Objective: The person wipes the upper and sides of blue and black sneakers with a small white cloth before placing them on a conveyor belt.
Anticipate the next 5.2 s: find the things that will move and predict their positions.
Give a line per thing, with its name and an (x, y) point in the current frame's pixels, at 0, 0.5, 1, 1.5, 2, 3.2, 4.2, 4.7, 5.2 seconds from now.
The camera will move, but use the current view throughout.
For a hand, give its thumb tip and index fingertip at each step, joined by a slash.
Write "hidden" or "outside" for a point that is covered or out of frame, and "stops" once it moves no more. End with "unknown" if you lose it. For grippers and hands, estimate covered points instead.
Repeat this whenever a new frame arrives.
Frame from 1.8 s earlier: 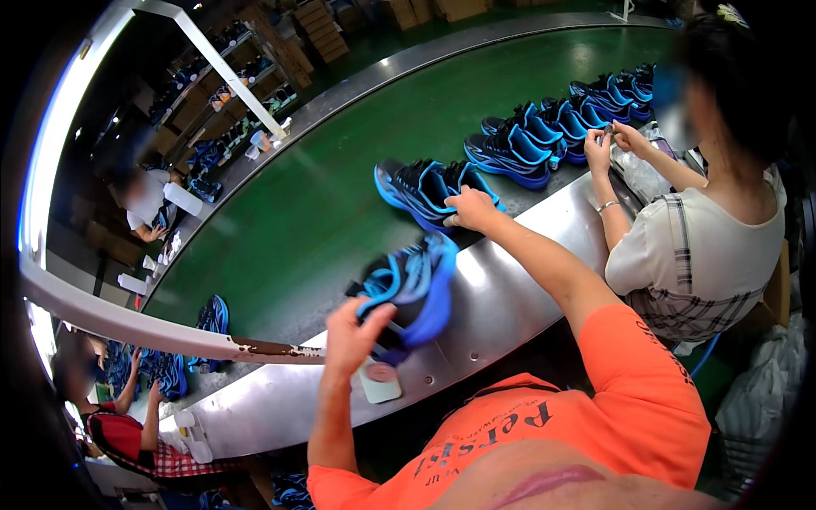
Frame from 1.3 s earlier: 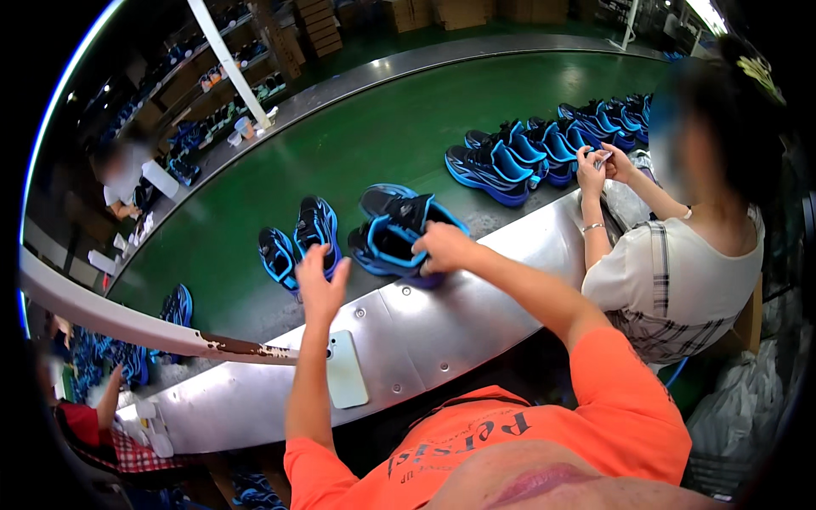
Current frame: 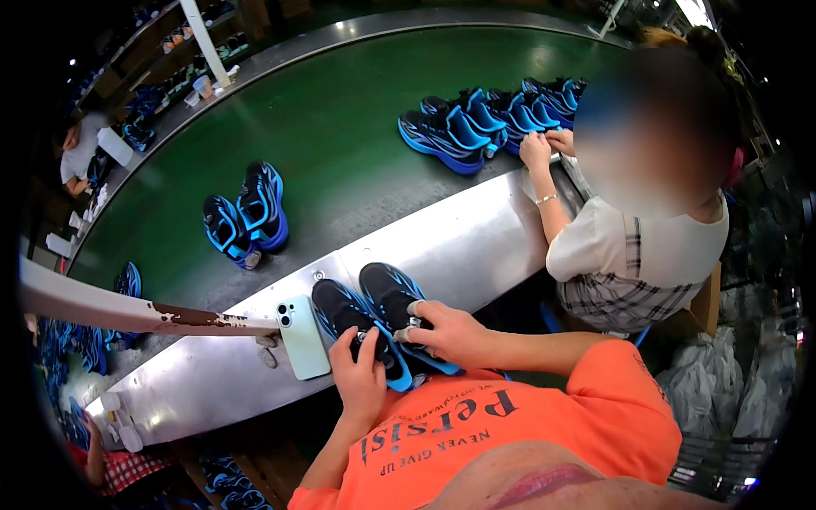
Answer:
left hand: (373, 361)/(377, 333) (371, 361)/(373, 331) (368, 337)/(360, 326) (366, 345)/(359, 331) (370, 340)/(366, 316) (436, 364)/(438, 350) (425, 363)/(424, 348) (409, 329)/(388, 323) (399, 342)/(397, 317)
right hand: (426, 345)/(405, 337) (417, 350)/(396, 336) (409, 336)/(392, 320) (404, 341)/(393, 320) (424, 334)/(404, 318) (425, 333)/(407, 318) (416, 333)/(396, 319) (407, 344)/(387, 302) (414, 340)/(387, 302)

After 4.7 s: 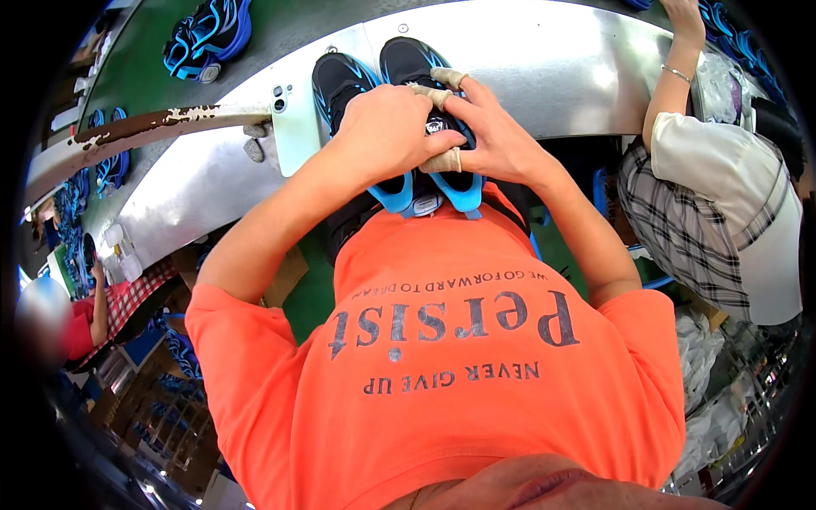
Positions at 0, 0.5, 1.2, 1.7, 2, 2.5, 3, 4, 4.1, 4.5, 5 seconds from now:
pair of black and blue sneakers: (398, 115) (388, 119) (372, 120) (375, 125) (382, 125) (390, 137) (395, 143) outside stops
pair of black and blue sneakers: outside outside outside outside outside outside outside outside outside (425, 16) (435, 121)
left hand: (441, 138)/(414, 123) (421, 154)/(427, 117) (426, 183)/(437, 159) (362, 141)/(361, 107) (366, 143)/(367, 108) (382, 161)/(381, 122) (385, 171)/(384, 136) (333, 30)/(330, 1) (368, 20)/outside (385, 61)/(360, 27) (393, 145)/(415, 118)
right hand: (432, 158)/(420, 94) (442, 156)/(419, 94) (434, 132)/(411, 111) (329, 88)/(315, 62) (333, 90)/(317, 63) (341, 94)/(323, 63) (347, 90)/(332, 58) outside outside (436, 129)/(447, 79) (468, 149)/(445, 118)

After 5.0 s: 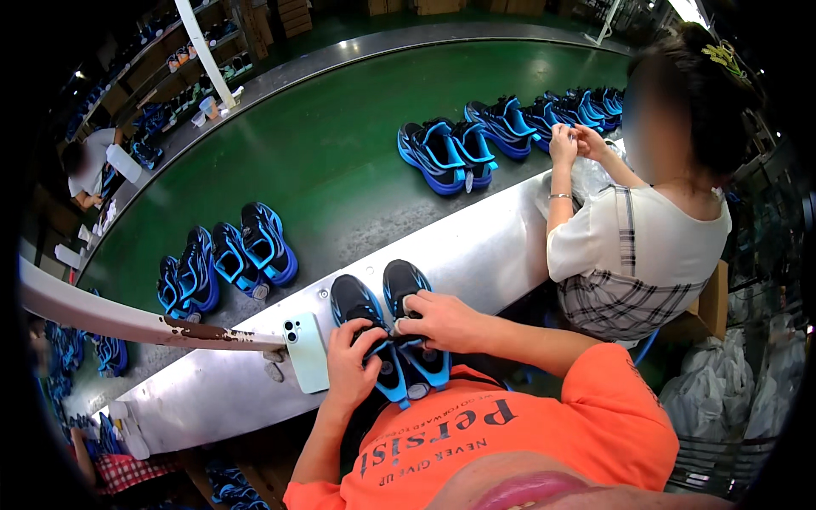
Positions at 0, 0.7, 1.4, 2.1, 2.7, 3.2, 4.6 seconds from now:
pair of black and blue sneakers: (390, 329) (402, 315) (394, 320) (398, 318) (411, 318) (405, 321) (415, 318)
left hand: (374, 356)/(383, 335) (380, 376)/(393, 343) (396, 370)/(398, 333) (393, 351)/(390, 331) (397, 347)/(393, 332) (400, 344)/(395, 325) (440, 342)/(442, 349)
right hand: (422, 345)/(400, 329) (436, 356)/(413, 342) (441, 351)/(415, 334) (437, 339)/(414, 320) (436, 339)/(429, 322) (441, 341)/(427, 324) (441, 317)/(420, 312)

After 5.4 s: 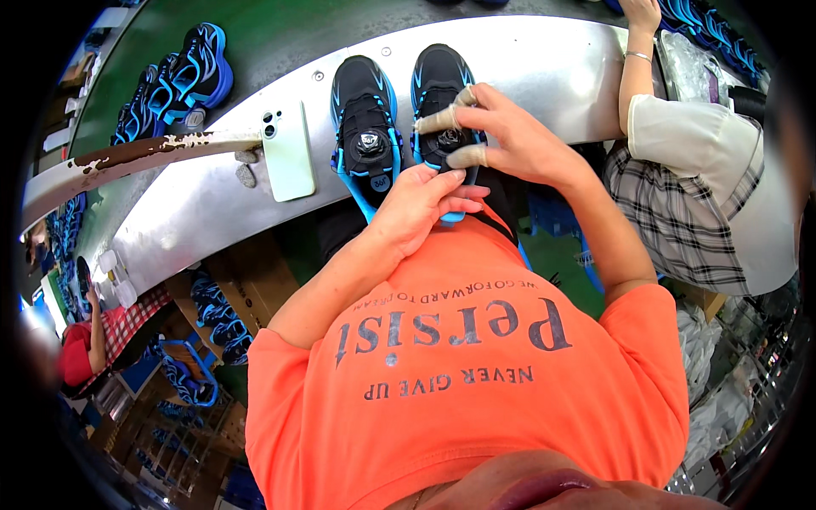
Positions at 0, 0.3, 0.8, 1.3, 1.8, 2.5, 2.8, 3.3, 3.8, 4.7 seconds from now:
pair of black and blue sneakers: (405, 127) (403, 127) (399, 127) (393, 126) (392, 134) (404, 137) (402, 140) (401, 135) (420, 134) (435, 140)
left hand: (462, 168)/(476, 173) (462, 170)/(476, 180) (456, 165)/(471, 173) (448, 159)/(463, 167) (445, 162)/(462, 168) (378, 158)/(378, 140) (382, 163)/(379, 143) (381, 162)/(380, 139) (397, 160)/(398, 131) (415, 159)/(406, 123)
right hand: (455, 154)/(433, 122) (454, 152)/(441, 125) (447, 152)/(429, 123) (436, 144)/(427, 121) (431, 149)/(422, 129) (336, 106)/(331, 85) (336, 113)/(329, 94) (337, 109)/(329, 94) (348, 107)/(336, 94) (363, 105)/(350, 87)

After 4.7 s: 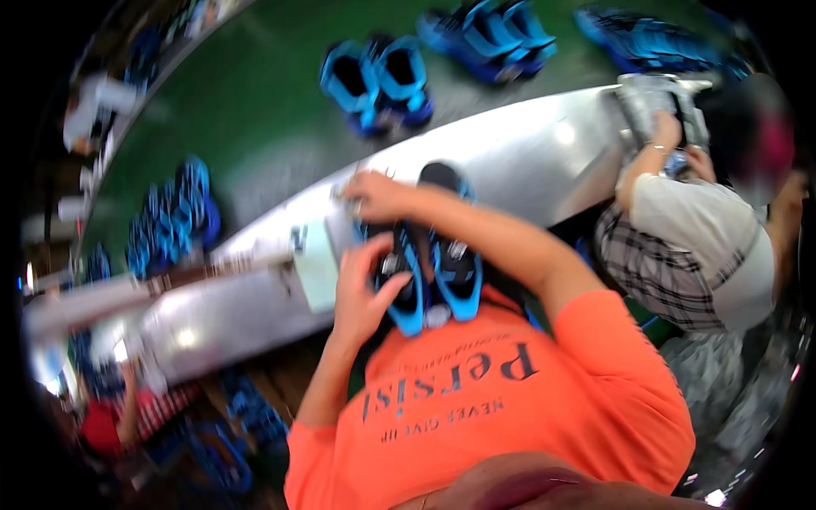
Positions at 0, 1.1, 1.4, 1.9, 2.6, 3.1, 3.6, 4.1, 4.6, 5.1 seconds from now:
pair of black and blue sneakers: (421, 250) (428, 253) (427, 249) (413, 248) (430, 247) (434, 251) (435, 249) (437, 241) (440, 251) (420, 221)
pair of black and blue sneakers: (376, 83) (376, 83) (376, 83) (376, 83) (376, 83) (376, 83) (376, 83) (376, 83) (325, 91) (457, 43)
left hand: (402, 277)/(390, 243) (404, 292)/(399, 270) (399, 299)/(408, 273) (405, 280)/(369, 282) (406, 282)/(385, 270) (408, 322)/(421, 316) (401, 311)/(418, 296) (409, 316)/(419, 296) (482, 319)/(465, 298) (424, 264)/(427, 245)
right hand: (351, 216)/(336, 197) (354, 215)/(340, 199) (352, 220)/(337, 202) (405, 310)/(390, 268) (403, 290)/(377, 245) (415, 288)/(400, 268) (410, 295)/(386, 267) (429, 293)/(398, 272) (307, 156)/(315, 117) (450, 75)/(465, 52)

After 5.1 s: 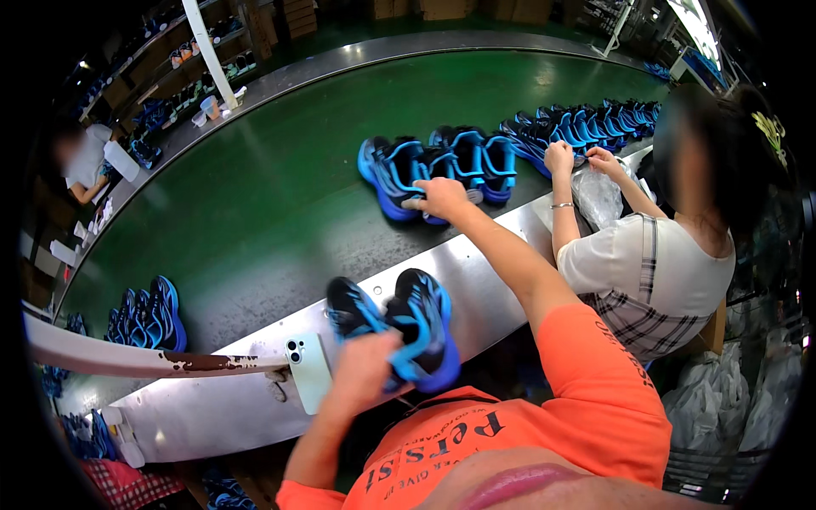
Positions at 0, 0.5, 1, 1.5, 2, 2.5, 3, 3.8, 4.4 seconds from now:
pair of black and blue sneakers: (393, 329) (267, 247) (262, 253) stops
pair of black and blue sneakers: (408, 177) (394, 222) (383, 356) (389, 352) (393, 345) (390, 341) (394, 341) (398, 332) (402, 325)
left hand: (401, 355)/(401, 341) (301, 267)/(285, 252) (358, 374)/(365, 347) (392, 382)/(395, 371) (380, 382)/(392, 358) (398, 371)/(400, 361) (402, 364)/(403, 355) (386, 355)/(366, 325) (363, 349)/(354, 328)
right hand: (404, 207)/(415, 185) (389, 254)/(398, 235) (417, 380)/(388, 349) (422, 378)/(396, 362) (426, 368)/(403, 349) (429, 359)/(400, 337) (430, 343)/(404, 329) (418, 312)/(397, 306) (386, 327)/(345, 321)

